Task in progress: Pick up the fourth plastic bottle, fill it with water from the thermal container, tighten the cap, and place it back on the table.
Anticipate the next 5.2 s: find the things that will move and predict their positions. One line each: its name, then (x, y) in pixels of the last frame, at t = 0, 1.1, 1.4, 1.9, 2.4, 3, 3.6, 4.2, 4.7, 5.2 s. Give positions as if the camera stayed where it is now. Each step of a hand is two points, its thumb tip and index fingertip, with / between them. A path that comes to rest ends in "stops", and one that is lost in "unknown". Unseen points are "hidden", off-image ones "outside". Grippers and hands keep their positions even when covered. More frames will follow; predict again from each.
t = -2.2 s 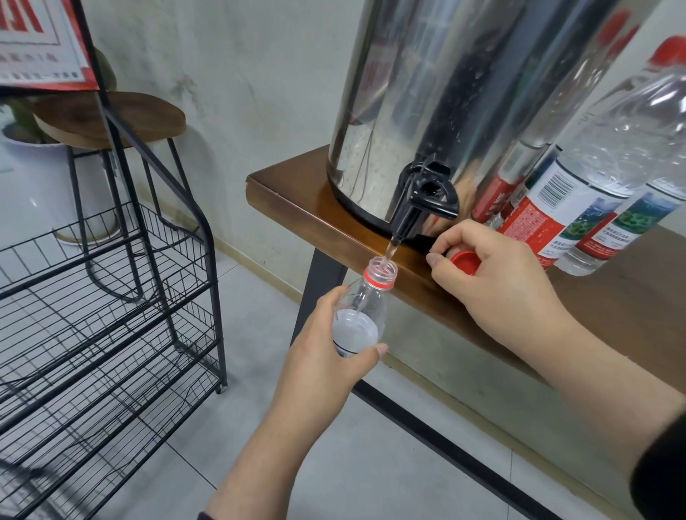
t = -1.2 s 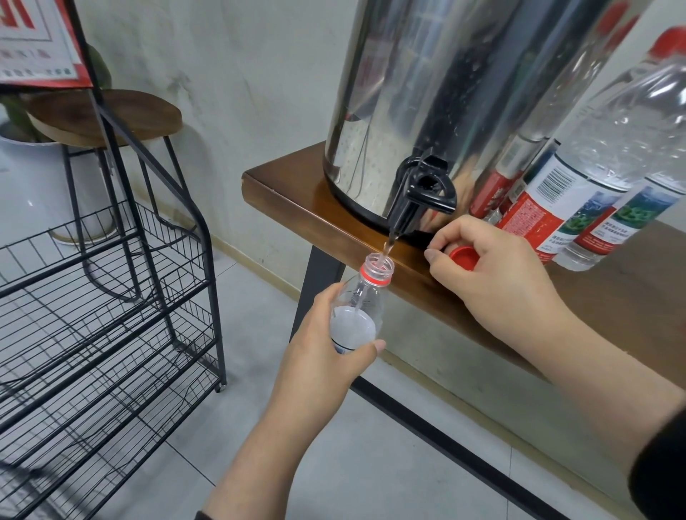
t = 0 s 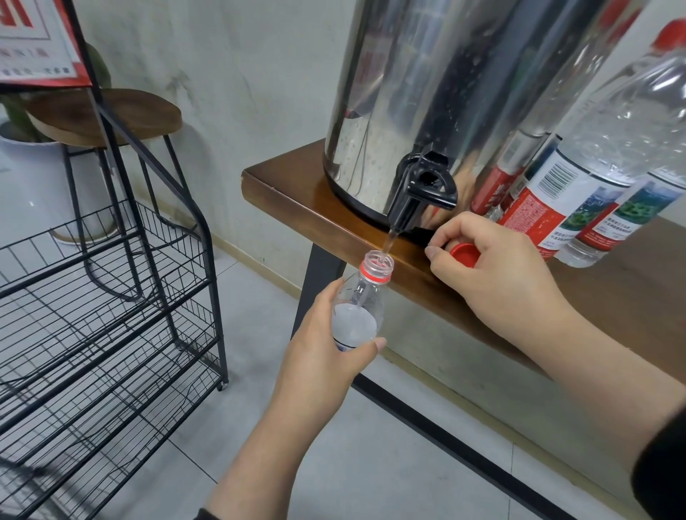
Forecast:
red bottle cap: (464, 254) (464, 254) (464, 254) (465, 255) (464, 255) (465, 255) (465, 255) (470, 257) (586, 201) (503, 210)
left hand: (382, 341)/(343, 276) (383, 338)/(347, 278) (382, 338)/(345, 276) (382, 338)/(346, 277) (383, 338)/(346, 279) (383, 339)/(348, 282) (384, 339)/(352, 282) (384, 341)/(354, 286) stops
right hand: (426, 247)/(430, 248) (426, 248)/(429, 249) (426, 247)/(430, 249) (425, 246)/(429, 247) (425, 248)/(429, 250) (425, 248)/(428, 250) (426, 248)/(430, 252) (432, 247)/(432, 246) (530, 166)/(520, 153) (427, 211)/(412, 153)

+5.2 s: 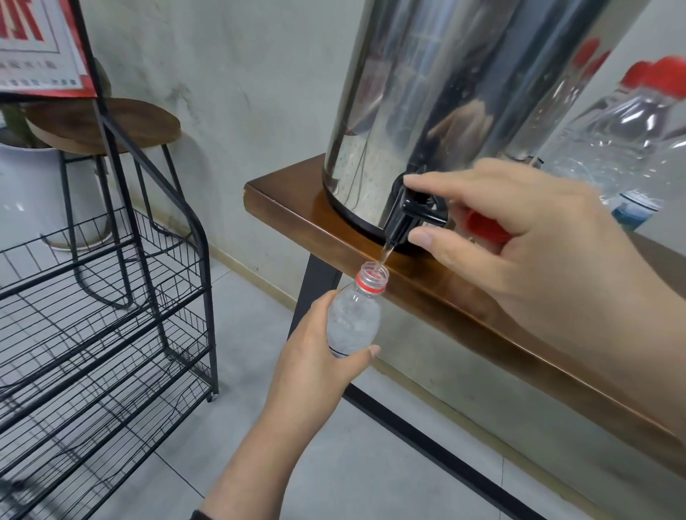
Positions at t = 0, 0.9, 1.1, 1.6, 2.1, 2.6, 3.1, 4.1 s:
clear plastic bottle with red and white label: (353, 324) (349, 321) (350, 322) (351, 322) (352, 322) (351, 323) (370, 341) (411, 360)
red bottle cap: (488, 227) (477, 218) (475, 217) (474, 217) (475, 217) (515, 201) (480, 291) (465, 299)
black tap lever: (426, 205) (426, 207) (426, 206) (425, 205) (429, 197) (449, 146) stops
left hand: (378, 348)/(353, 297) (373, 345)/(349, 294) (373, 346)/(350, 296) (375, 345)/(348, 293) (376, 346)/(350, 293) (377, 348)/(354, 295) (398, 371)/(381, 312) (439, 402)/(425, 316)
right hand: (421, 226)/(407, 174) (404, 221)/(403, 185) (404, 219)/(401, 187) (409, 214)/(401, 186) (412, 195)/(402, 174) (527, 121)/(473, 194) (467, 289)/(447, 259) (442, 321)/(460, 310)

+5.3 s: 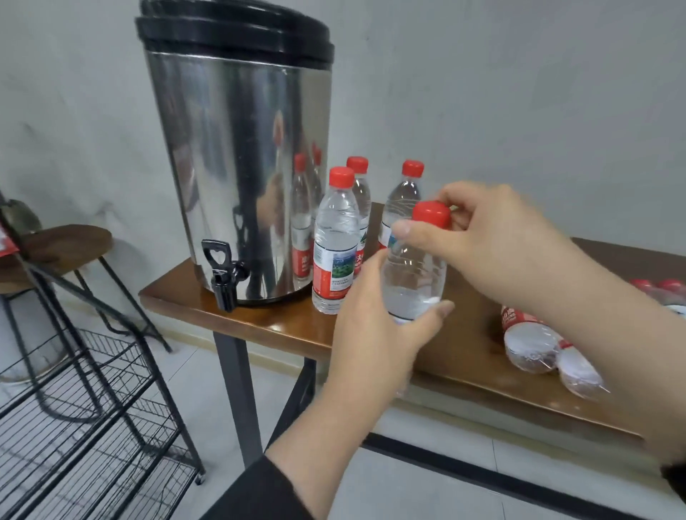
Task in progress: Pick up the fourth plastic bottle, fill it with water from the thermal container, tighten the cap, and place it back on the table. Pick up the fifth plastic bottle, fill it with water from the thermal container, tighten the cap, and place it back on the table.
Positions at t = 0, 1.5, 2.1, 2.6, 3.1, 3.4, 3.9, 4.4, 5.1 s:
clear plastic bottle with red and white label: (409, 295) (386, 248) stops
red bottle cap: (431, 214) (398, 181) stops
clear plastic bottle with red and white label: (527, 335) (523, 325) (490, 315) (392, 364) (227, 424) (228, 428) (259, 420) (256, 388) (257, 376)
red bottle cap: hidden (514, 272) (518, 235) (447, 269) (314, 297) (236, 314) (218, 329) (240, 243) (253, 276)
left hand: (449, 307)/(405, 247) (463, 312)/(465, 302) (472, 294)/(469, 297) (406, 418)/(388, 346) (229, 462)/(224, 406) (222, 460)/(236, 406) (238, 455)/(243, 405) (252, 409)/(235, 376) (253, 398)/(233, 364)
right hand: (390, 219)/(435, 238) (497, 294)/(529, 287) (494, 284)/(512, 258) (406, 249)/(425, 289) (192, 315)/(223, 347) (192, 324)/(191, 331) (209, 336)/(200, 341) (211, 207)/(212, 231) (195, 263)/(221, 269)

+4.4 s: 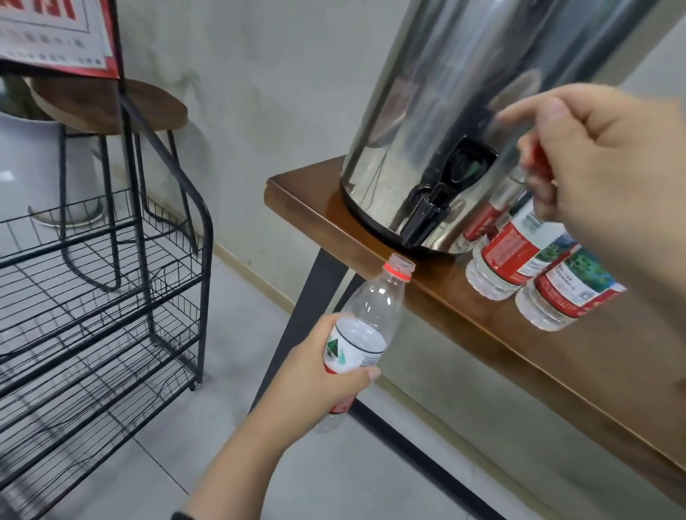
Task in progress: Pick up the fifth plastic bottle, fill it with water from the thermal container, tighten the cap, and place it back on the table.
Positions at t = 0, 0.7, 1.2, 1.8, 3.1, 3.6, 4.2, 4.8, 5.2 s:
black tap lever: (468, 164) (470, 160) (439, 209) stops
clear plastic bottle with red and white label: (357, 343) (364, 330) (362, 330) (357, 333) stops
red bottle cap: (541, 161) (531, 216) (525, 253) (485, 297) (495, 287) stops
left hand: (374, 372)/(363, 325) (380, 360)/(366, 311) (378, 360)/(364, 310) (373, 362)/(356, 312) (372, 362)/(355, 312) stops
right hand: (546, 85)/(496, 127) (435, 165)/(453, 189) (479, 228)/(475, 193) (448, 291)/(448, 299) (460, 276)/(458, 270) (455, 277)/(454, 274) stops

